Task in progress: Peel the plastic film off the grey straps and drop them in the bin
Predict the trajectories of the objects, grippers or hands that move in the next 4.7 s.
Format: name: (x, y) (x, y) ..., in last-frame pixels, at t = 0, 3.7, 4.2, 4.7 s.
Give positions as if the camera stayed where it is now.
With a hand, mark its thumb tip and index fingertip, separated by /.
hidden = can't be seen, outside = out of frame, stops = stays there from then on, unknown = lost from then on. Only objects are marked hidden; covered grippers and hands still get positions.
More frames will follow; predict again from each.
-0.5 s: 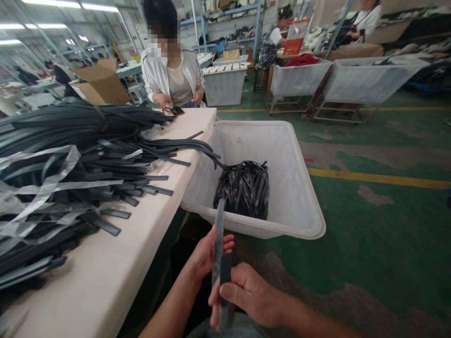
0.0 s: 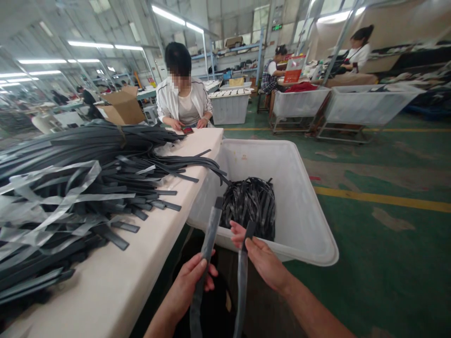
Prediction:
translucent plastic film strip: hidden (75, 227) (80, 229) (79, 270)
left hand: (209, 259)/(215, 253) (128, 228)/(128, 231) (119, 226)/(123, 229) (125, 280)/(127, 276)

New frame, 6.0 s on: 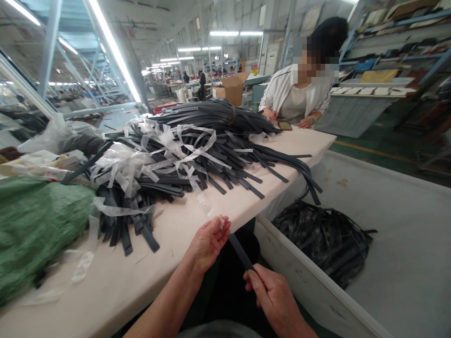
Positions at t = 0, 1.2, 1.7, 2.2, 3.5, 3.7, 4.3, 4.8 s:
grey strap: (245, 263) (241, 253) (299, 255) (314, 278) (292, 294) (291, 294) (275, 310) (268, 288)
translucent plastic film strip: (207, 207) (215, 219) (297, 217) (330, 247) (300, 279) (303, 284) (291, 285) (300, 255)
left hand: (219, 217)/(219, 220) (237, 244)/(241, 247) (311, 282)/(314, 293) (330, 273)/(322, 281) (292, 252)/(291, 258) (297, 262)/(295, 267) (284, 246)/(292, 263) (279, 261)/(280, 262)
right hand: (248, 271)/(245, 284) (255, 267)/(251, 248) unknown

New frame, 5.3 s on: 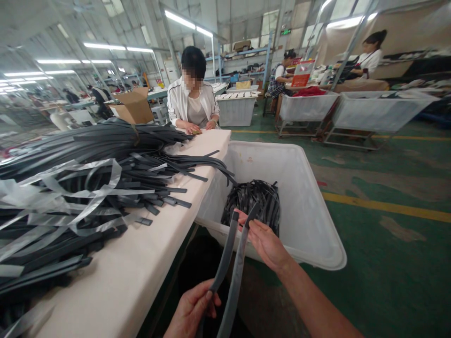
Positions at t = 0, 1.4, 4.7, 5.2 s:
grey strap: (235, 286) (231, 268) hidden hidden
translucent plastic film strip: (235, 286) (223, 274) hidden hidden
left hand: (213, 290)/(222, 285) (223, 284)/(220, 270) unknown
right hand: (251, 222)/(241, 222) (246, 245)/(237, 246) unknown

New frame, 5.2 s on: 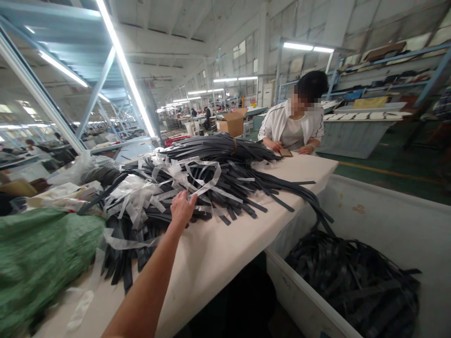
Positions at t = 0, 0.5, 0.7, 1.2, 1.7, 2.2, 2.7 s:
grey strap: hidden hidden (272, 284) (302, 257) (341, 272) (388, 298) outside
translucent plastic film strip: (203, 188) (209, 190) (221, 207) (270, 245) (304, 263) (344, 287) (333, 322)
left hand: (196, 196)/(192, 193) (213, 207)/(212, 211) (239, 234)/(236, 237) (263, 282)/(262, 279) (277, 332)/outside outside (293, 274)/(297, 282)

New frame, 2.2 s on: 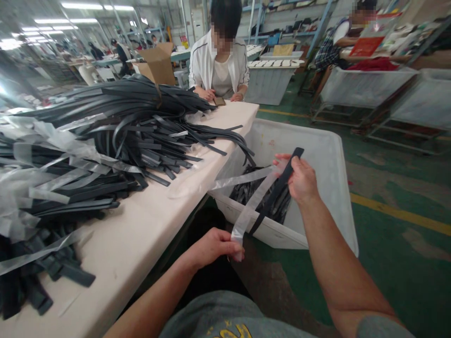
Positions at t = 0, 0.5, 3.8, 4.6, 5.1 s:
grey strap: (276, 191) (287, 235) hidden (221, 157) (263, 238)
translucent plastic film strip: (257, 195) (253, 218) (225, 267) (188, 70) (248, 190)
left hand: (242, 246)/(240, 256) (226, 202)/(229, 206) unknown
right hand: (292, 155)/(282, 158) (284, 223)/(279, 222) (232, 265)/(234, 275) (225, 206)/(208, 185) (266, 247)/(259, 264)

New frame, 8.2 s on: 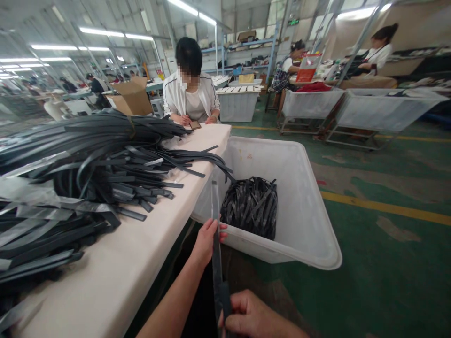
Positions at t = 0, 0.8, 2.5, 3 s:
grey strap: (218, 277) (235, 280) hidden hidden
translucent plastic film strip: (216, 253) (229, 319) (157, 307) (176, 301)
left hand: (219, 221)/(221, 219) (236, 257)/(238, 246) (125, 281)/(172, 264) (180, 315)/(191, 305)
right hand: (225, 322)/(221, 324) (239, 236)/(230, 235) (172, 264)/(155, 269) (168, 266)/(162, 268)

